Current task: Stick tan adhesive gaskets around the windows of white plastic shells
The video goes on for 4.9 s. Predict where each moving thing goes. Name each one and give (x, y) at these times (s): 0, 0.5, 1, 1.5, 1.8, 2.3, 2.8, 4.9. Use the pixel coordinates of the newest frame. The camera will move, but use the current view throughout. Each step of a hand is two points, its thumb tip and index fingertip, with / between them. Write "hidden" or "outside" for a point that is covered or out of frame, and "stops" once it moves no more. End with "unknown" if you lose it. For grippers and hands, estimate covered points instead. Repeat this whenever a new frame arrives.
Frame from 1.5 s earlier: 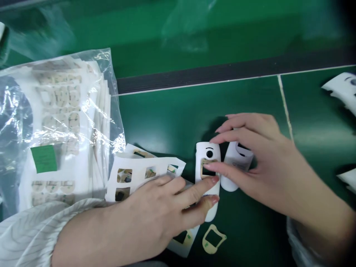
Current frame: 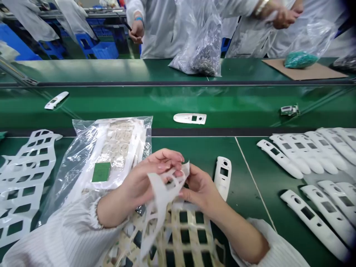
white backing sheet of tan gaskets: (164, 219) (168, 202) (177, 209) (171, 214) (158, 222) (157, 222) (159, 221) (175, 201)
left hand: (169, 166)/(178, 162) (170, 162)/(167, 131) (176, 170)/(177, 150) (178, 177)/(179, 170) (179, 181)/(183, 177) (178, 178)/(182, 177) (183, 188)/(186, 184) (172, 200)/(180, 197)
right hand: (174, 194)/(176, 173) (192, 165)/(196, 166) (202, 164)/(203, 166) (188, 181)/(194, 162) (193, 180)/(189, 181) (189, 187)/(188, 177) (192, 184)/(188, 183) (203, 199)/(196, 197)

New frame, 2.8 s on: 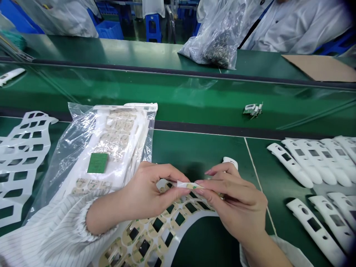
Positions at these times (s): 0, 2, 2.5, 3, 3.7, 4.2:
white backing sheet of tan gaskets: (159, 226) (179, 205) (167, 213) (162, 210) (174, 196) (173, 176)
tan adhesive gasket: hidden (198, 208) (196, 198) (202, 213) (232, 173) (230, 172)
left hand: (188, 191)/(191, 186) (177, 207)/(186, 202) unknown
right hand: (198, 186)/(195, 187) (209, 204)/(204, 204) (206, 200)/(204, 199) (218, 218)/(210, 224) (235, 164)/(239, 171) (234, 163)/(237, 169)

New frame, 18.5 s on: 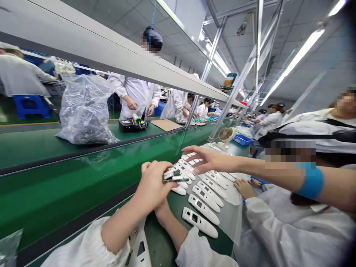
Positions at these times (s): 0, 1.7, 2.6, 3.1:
tan adhesive gasket: hidden (147, 191) (148, 224) (143, 245)
left hand: (172, 182)/(172, 169) outside outside/(135, 257) outside
right hand: (175, 170)/(168, 163) (151, 192)/(148, 188) (148, 215)/(154, 217) (143, 232)/(148, 235)

